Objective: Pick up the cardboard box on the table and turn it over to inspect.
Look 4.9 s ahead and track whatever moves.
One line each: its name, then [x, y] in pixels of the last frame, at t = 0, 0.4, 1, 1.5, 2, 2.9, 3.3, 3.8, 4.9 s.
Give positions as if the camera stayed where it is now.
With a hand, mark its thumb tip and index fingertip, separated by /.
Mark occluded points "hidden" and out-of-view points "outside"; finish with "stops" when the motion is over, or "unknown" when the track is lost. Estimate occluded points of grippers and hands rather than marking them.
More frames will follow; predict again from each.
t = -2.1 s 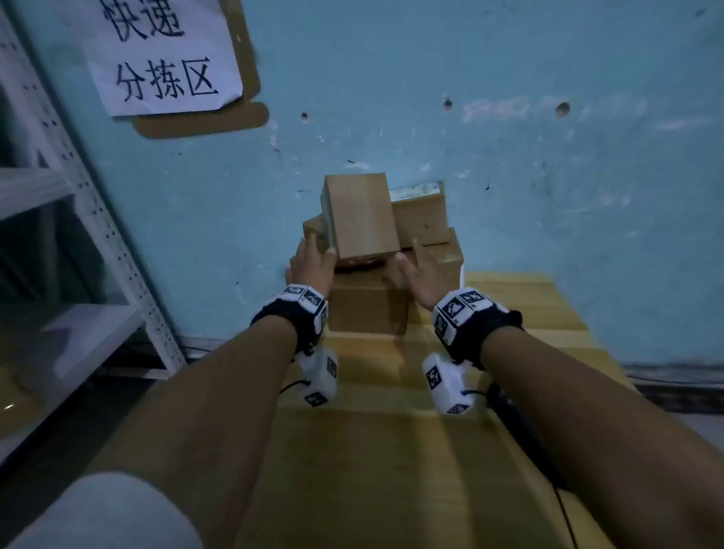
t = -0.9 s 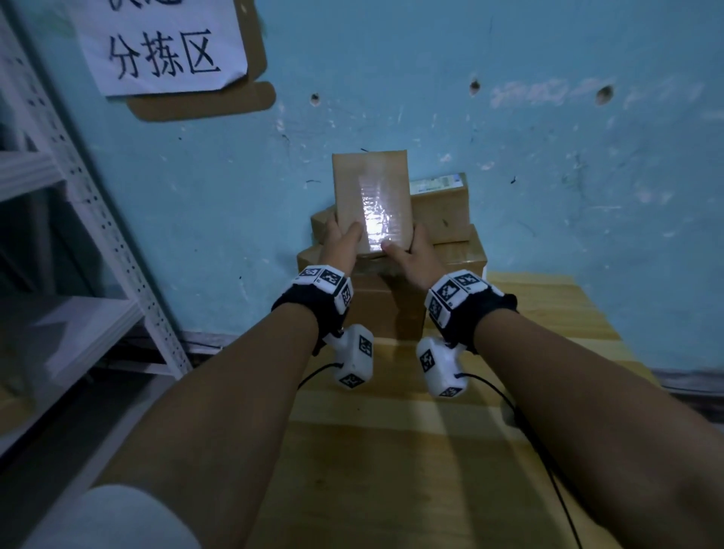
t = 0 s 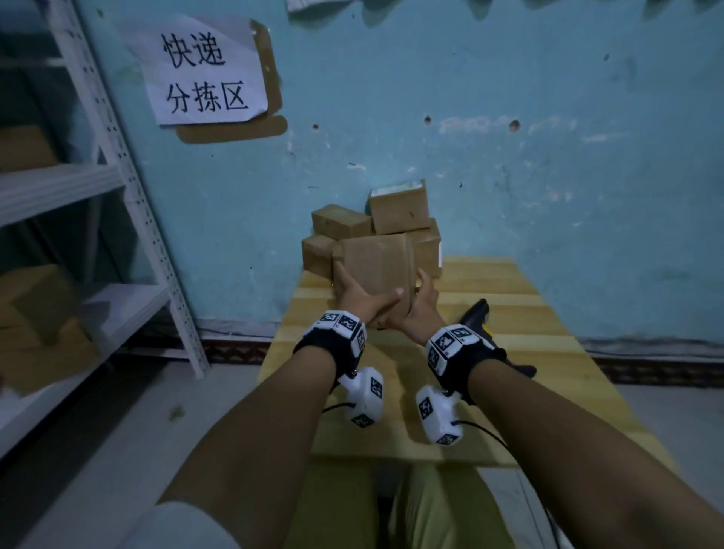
taped cardboard box with white shipping label: [374, 272] [380, 300] [368, 298] [363, 296] [365, 301] [367, 296] [370, 288] [381, 294] [374, 287]
left hand: [401, 292]/[333, 263] [409, 308]/[330, 264] [377, 298]/[329, 263] [362, 297]/[322, 267] [356, 299]/[327, 267] [373, 294]/[325, 261] [364, 275]/[343, 267] [372, 268]/[349, 283] [359, 266]/[362, 267]
right hand: [380, 325]/[419, 272] [383, 358]/[413, 292] [363, 344]/[396, 286] [353, 325]/[386, 281] [378, 273]/[378, 260] [359, 279]/[400, 257] [379, 270]/[403, 258] [393, 260]/[388, 278] [379, 263]/[401, 264]

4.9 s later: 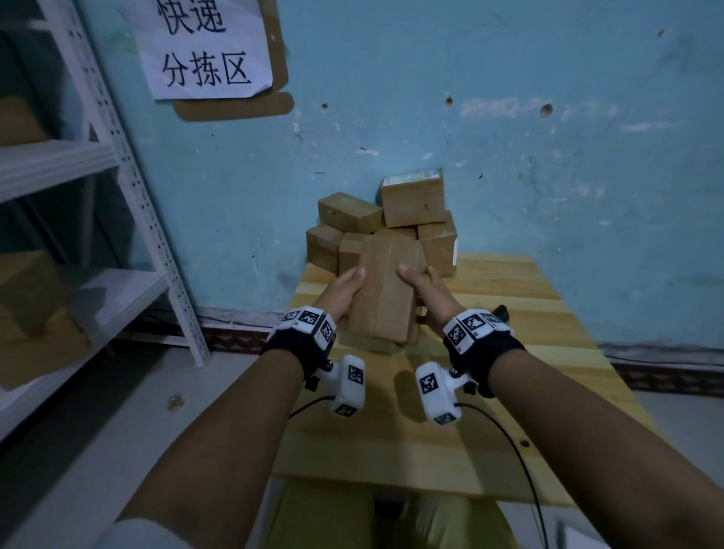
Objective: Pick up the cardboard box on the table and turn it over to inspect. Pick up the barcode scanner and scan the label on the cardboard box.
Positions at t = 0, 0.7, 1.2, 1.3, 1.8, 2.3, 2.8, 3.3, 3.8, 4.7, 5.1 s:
taped cardboard box with white shipping label: [385, 293] [389, 301] [395, 307] [392, 311] [386, 301] [383, 298] [392, 294] [391, 277] [386, 283] stops
left hand: [368, 268]/[371, 268] [368, 298]/[357, 259] [377, 296]/[364, 259] [383, 302]/[359, 258] [399, 298]/[365, 263] [374, 302]/[361, 290] [377, 302]/[358, 293] [389, 290]/[359, 272] [383, 296]/[356, 280] [379, 303]/[360, 283] [376, 303]/[359, 283]
right hand: [391, 267]/[414, 266] [384, 287]/[433, 259] [397, 285]/[401, 279] [406, 287]/[395, 283] [385, 286]/[425, 267] [400, 285]/[411, 271] [407, 281]/[417, 272] [392, 276]/[415, 259] [393, 280]/[412, 265] [408, 292]/[432, 277] [447, 310]/[458, 289]

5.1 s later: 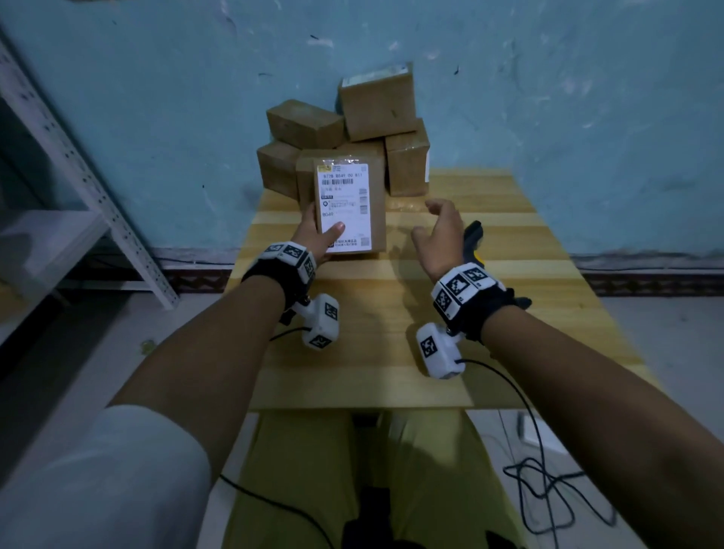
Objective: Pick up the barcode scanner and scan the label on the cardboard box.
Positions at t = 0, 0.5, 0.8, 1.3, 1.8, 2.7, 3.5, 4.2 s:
black handheld barcode scanner: [474, 249] [470, 253] [466, 252] [418, 230] [402, 240] [374, 245] [373, 245] [412, 226]
right hand: [417, 228]/[429, 204] [452, 275]/[483, 259] [452, 271]/[470, 266] [399, 245]/[407, 241] [386, 238]/[389, 245] [358, 235]/[363, 251] [354, 236]/[361, 256] [386, 219]/[397, 214]

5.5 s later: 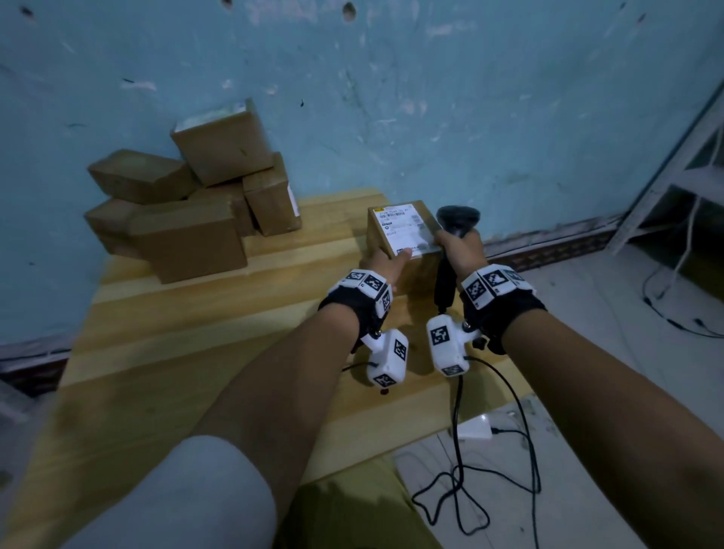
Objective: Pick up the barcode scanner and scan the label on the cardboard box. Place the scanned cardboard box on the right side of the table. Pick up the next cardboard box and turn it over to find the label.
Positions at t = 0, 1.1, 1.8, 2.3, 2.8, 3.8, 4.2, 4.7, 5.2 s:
black handheld barcode scanner: [451, 251] [307, 240] [260, 218] [245, 229] [260, 230] [277, 258] [274, 260] [284, 259] [282, 268]
taped cardboard box with white shipping label: [190, 239] [190, 239] [190, 239] [180, 236] [175, 239] [177, 261] [175, 274] [187, 264] [182, 268]
left hand: [407, 251]/[391, 252] [211, 258]/[192, 263] [113, 219]/[89, 211] [144, 220]/[146, 229] [129, 219]/[125, 224] [110, 220]/[112, 228] [129, 242]/[137, 252] [119, 283]/[117, 267] [121, 297]/[141, 296]
right hand: [432, 242]/[444, 237] [278, 234]/[306, 222] [229, 208]/[245, 211] [222, 220]/[226, 225] [240, 220]/[238, 216] [245, 234]/[245, 236] [246, 239]/[249, 240] [258, 240]/[258, 237] [253, 240]/[245, 247]

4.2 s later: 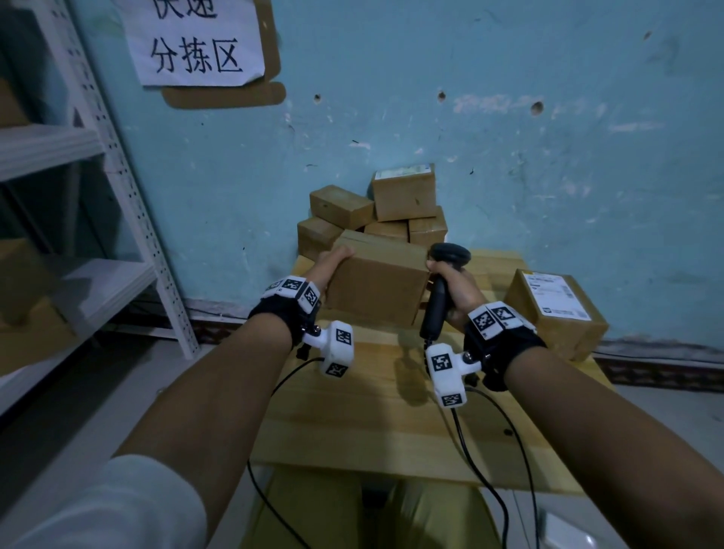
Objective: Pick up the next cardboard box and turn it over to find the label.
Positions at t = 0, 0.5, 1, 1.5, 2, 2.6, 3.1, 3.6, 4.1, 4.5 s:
black handheld barcode scanner: [441, 288] [447, 289] [445, 295] [447, 297] [441, 303] [442, 303] [439, 299] [436, 297] [440, 300] [440, 308]
left hand: [355, 248]/[349, 257] [332, 274]/[328, 264] [328, 284]/[334, 288] [331, 270]/[338, 284] [319, 261]/[334, 282] [345, 277]/[355, 279] [347, 283]/[346, 287] [357, 266]/[363, 282] [361, 272]/[361, 277] [357, 278]/[356, 279]
right hand: [425, 266]/[428, 268] [432, 269]/[431, 267] [430, 268]/[422, 272] [429, 271]/[424, 273] [423, 279]/[421, 283] [423, 279]/[428, 281] [418, 282]/[422, 280] [419, 278]/[408, 278] [415, 282]/[425, 278] [416, 287]/[422, 293]

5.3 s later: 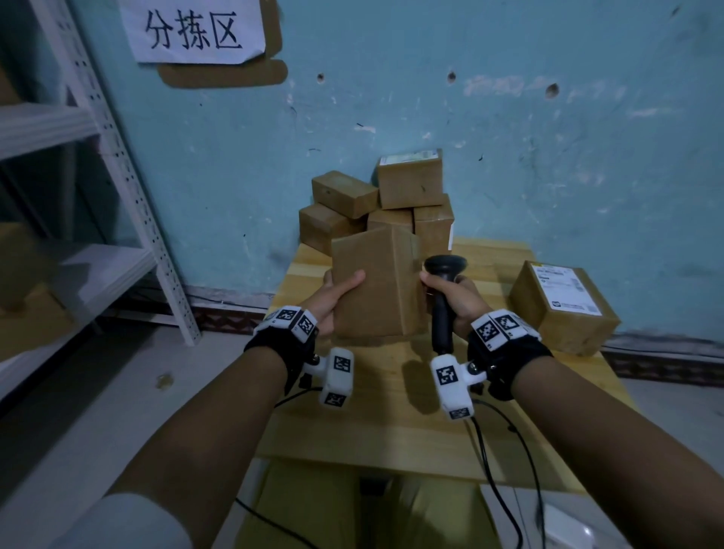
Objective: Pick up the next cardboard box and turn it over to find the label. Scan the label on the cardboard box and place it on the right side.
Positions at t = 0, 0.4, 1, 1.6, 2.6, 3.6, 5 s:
black handheld barcode scanner: [442, 300] [434, 295] [437, 292] [437, 286] [433, 293] [442, 291] [429, 298]
taped cardboard box with white shipping label: [378, 283] [374, 285] [381, 283] [379, 276] [375, 266] [382, 274] [377, 275]
left hand: [373, 276]/[352, 267] [384, 279]/[354, 265] [373, 292]/[363, 262] [371, 275]/[336, 256] [384, 274]/[336, 254] [375, 296]/[358, 267] [364, 308]/[343, 266]
right hand: [417, 278]/[425, 281] [409, 271]/[407, 271] [414, 268]/[415, 267] [417, 268]/[416, 259] [414, 270]/[409, 263] [419, 269]/[423, 268] [409, 278]/[411, 276]

